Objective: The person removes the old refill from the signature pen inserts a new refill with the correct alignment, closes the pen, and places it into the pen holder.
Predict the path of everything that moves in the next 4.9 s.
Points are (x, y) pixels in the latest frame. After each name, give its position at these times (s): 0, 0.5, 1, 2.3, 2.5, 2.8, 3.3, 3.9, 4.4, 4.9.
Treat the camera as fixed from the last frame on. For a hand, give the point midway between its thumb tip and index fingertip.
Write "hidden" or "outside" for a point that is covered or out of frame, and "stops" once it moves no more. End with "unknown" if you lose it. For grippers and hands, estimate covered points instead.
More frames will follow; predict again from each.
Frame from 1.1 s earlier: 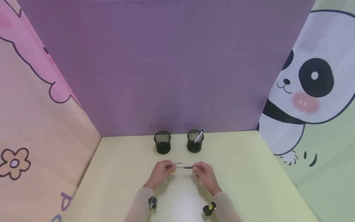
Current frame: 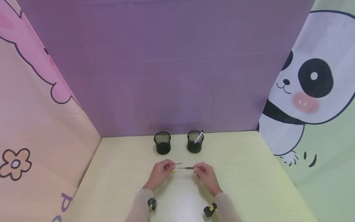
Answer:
left hand: (176, 165) (168, 170) (167, 173) (169, 167) (170, 167) (170, 167) (171, 167) (175, 170) stops

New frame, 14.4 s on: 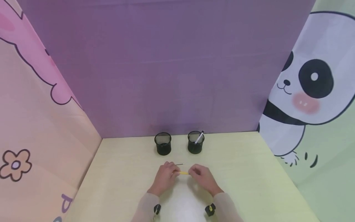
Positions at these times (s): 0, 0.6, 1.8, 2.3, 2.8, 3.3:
yellow pen barrel: (183, 173) (182, 174) (207, 151) (215, 139) (214, 133) (212, 134)
dark gray pen grip section: hidden hidden (198, 163) (205, 142) (204, 135) (203, 138)
left hand: (181, 172) (181, 171) (166, 176) stops
right hand: (190, 171) (188, 177) (201, 160) (206, 141) (207, 134) (206, 137)

